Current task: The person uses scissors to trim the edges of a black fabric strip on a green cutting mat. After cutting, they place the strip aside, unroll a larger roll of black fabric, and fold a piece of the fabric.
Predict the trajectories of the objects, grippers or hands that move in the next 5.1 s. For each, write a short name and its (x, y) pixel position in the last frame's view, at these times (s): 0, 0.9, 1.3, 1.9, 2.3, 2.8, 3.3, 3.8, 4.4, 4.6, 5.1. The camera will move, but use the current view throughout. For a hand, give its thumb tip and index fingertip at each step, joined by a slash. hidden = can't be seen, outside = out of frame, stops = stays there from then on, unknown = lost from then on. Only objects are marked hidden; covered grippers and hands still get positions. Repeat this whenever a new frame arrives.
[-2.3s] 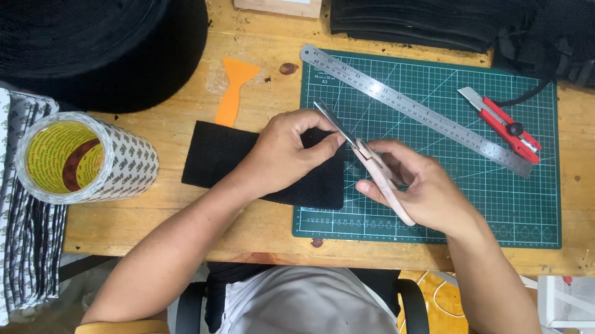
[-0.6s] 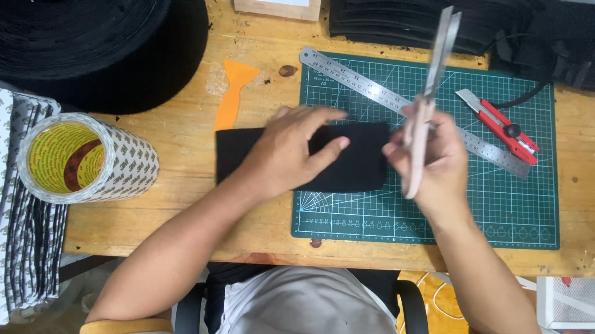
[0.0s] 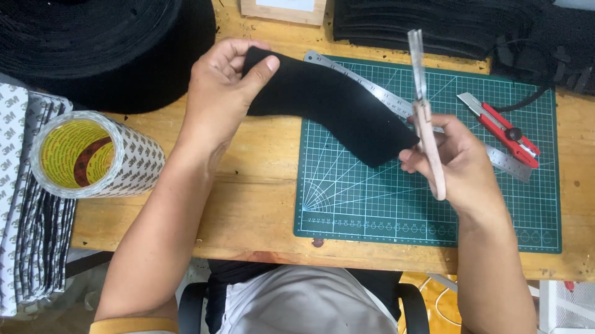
pink-handled scissors: (422, 113) (389, 120) (358, 143) (372, 149) (370, 148) (371, 148) (368, 148) (367, 149) (368, 153) stops
black fabric strip: (330, 100) (361, 180) (328, 193) (320, 194) (319, 197) (319, 198) (318, 197) (317, 198) (311, 202) stops
left hand: (275, 62)/(270, 47) (339, 129)/(339, 116) (341, 117)/(338, 106) (344, 126)/(346, 117) (344, 130)/(346, 121) (346, 136)/(351, 128) (344, 135)/(347, 130) (347, 134)/(344, 142) (347, 136)/(345, 136) (345, 135)/(344, 135) (346, 138)/(345, 140)
right hand: (405, 159)/(412, 122) (368, 154)/(390, 121) (345, 176)/(355, 144) (371, 185)/(359, 159) (366, 183)/(365, 141) (369, 184)/(374, 133) (367, 188)/(373, 138) (366, 187)/(370, 149) (369, 194)/(363, 159) stops

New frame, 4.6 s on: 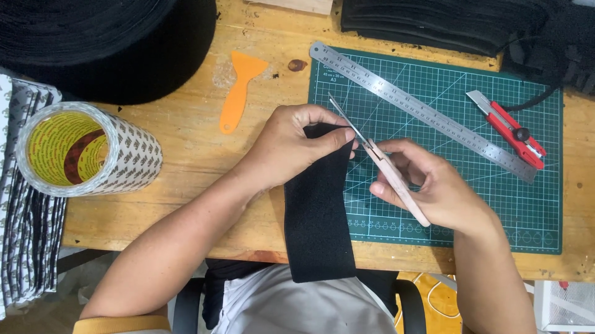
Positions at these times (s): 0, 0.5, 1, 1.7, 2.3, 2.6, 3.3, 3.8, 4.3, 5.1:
pink-handled scissors: (374, 152) (373, 153) (371, 155) (373, 155) (392, 127) (390, 125) (431, 107) (383, 131) (376, 134) (381, 150)
black fabric strip: (317, 203) (315, 205) (314, 207) (315, 205) (318, 205) (329, 203) (324, 185) (293, 180) (277, 157) (279, 168)
left hand: (355, 134)/(353, 134) (354, 137)/(353, 139) (354, 140)/(352, 140) (355, 142)/(354, 140) (356, 137)/(357, 135) (361, 144)/(369, 134) (346, 128)/(351, 101) (338, 120)/(343, 109) (354, 141)/(362, 132) (348, 131)/(353, 125)
right hand: (374, 193)/(369, 154) (372, 193)/(369, 158) (372, 194)/(369, 159) (372, 197)/(370, 159) (379, 170)/(381, 142) (366, 167)/(380, 129) (392, 140)/(422, 105) (368, 164)/(387, 129) (359, 169)/(370, 135) (379, 187)/(370, 156)

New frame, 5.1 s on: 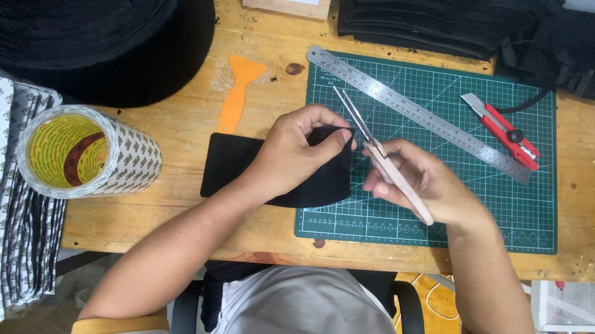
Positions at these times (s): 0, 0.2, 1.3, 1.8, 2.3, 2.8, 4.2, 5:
pink-handled scissors: (377, 151) (380, 155) (375, 158) (374, 160) (377, 162) (374, 163) (374, 165) (404, 129)
left hand: (345, 133)/(350, 127) (348, 138)/(350, 131) (354, 154)/(359, 146) (355, 151)/(360, 144) (352, 153)/(352, 146) (352, 152)/(352, 149) (351, 152)/(351, 149) (345, 134)/(348, 126)
right hand: (376, 188)/(367, 157) (380, 194)/(369, 161) (378, 201)/(378, 152) (376, 202)/(375, 160) (380, 202)/(372, 166) (377, 206)/(367, 167) (375, 206)/(368, 171) (393, 162)/(402, 133)

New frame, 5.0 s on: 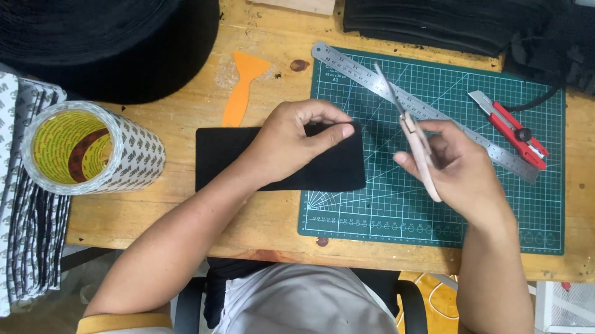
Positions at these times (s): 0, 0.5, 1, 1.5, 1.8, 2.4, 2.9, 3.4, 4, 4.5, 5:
pink-handled scissors: (410, 127) (424, 112) (428, 113) (396, 127) (391, 129) (392, 138) (379, 146) (377, 146) (373, 147) stops
black fabric strip: (279, 159) (319, 173) (326, 191) (321, 204) (315, 205) (304, 193) stops
left hand: (350, 131)/(353, 124) (336, 101)/(331, 97) (362, 149)/(359, 121) (354, 158)/(359, 140) (359, 152)/(369, 144) (348, 121)/(355, 113) (351, 124)/(357, 119) (352, 124)/(358, 119) (354, 125)/(355, 121) stops
right hand: (398, 160)/(408, 131) (387, 152)/(404, 115) (387, 151)/(411, 113) (368, 162)/(388, 122) (367, 160)/(386, 123) (384, 177)/(376, 147) (374, 184)/(367, 152) (372, 185)/(367, 151) (368, 183)/(366, 150) (365, 183)/(362, 150) (364, 181)/(364, 147)

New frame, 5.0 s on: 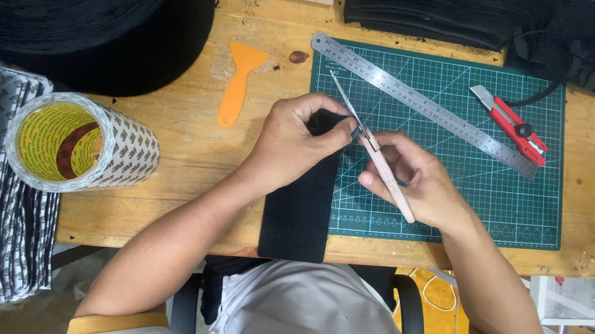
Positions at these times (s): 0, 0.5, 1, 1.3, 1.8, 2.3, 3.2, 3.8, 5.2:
pink-handled scissors: (370, 144) (369, 142) (387, 140) (377, 146) (374, 145) (374, 145) (408, 115) (399, 123) (442, 97)
black fabric strip: (303, 187) (302, 188) (306, 187) (306, 188) (306, 189) (306, 189) (335, 186) (358, 193) (309, 149)
left hand: (352, 121)/(352, 120) (352, 122)/(354, 121) (354, 123)/(358, 117) (357, 125)/(360, 120) (356, 125)/(360, 121) (356, 124)/(359, 120) (348, 110)/(359, 90) (342, 128)/(362, 97) (351, 124)/(355, 118)
right hand: (363, 178)/(363, 142) (366, 177)/(365, 146) (376, 177)/(370, 147) (370, 186)/(364, 151) (368, 184)/(363, 149) (367, 182)/(362, 149) (379, 154)/(393, 116) (375, 160)/(390, 119) (405, 140)/(427, 98)

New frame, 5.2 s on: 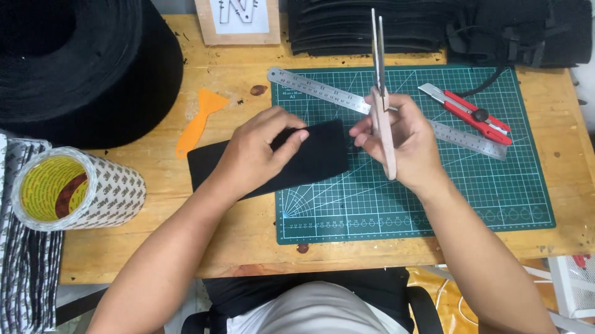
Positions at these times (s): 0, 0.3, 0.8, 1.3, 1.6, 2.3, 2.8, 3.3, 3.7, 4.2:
pink-handled scissors: (380, 97) (375, 97) (350, 120) (353, 119) (352, 119) (361, 113) (360, 114) (357, 119) (353, 123) (350, 127)
black fabric strip: (271, 163) (276, 166) (270, 172) (273, 177) (275, 182) (282, 187) (281, 188) (280, 193) stops
left hand: (305, 135)/(308, 129) (309, 138)/(312, 132) (319, 150)/(316, 135) (304, 130)/(312, 120) (313, 149)/(312, 134) (293, 128)/(305, 121) (305, 151)/(302, 141) (302, 150)/(301, 147) (301, 152)/(298, 149) (302, 151)/(299, 152)
right hand: (359, 141)/(369, 101) (354, 137)/(364, 100) (341, 153)/(350, 117) (344, 152)/(352, 117) (343, 152)/(352, 117) (350, 148)/(359, 111) (349, 148)/(358, 112) (347, 150)/(356, 115) (346, 153)/(354, 117) (345, 152)/(351, 119)

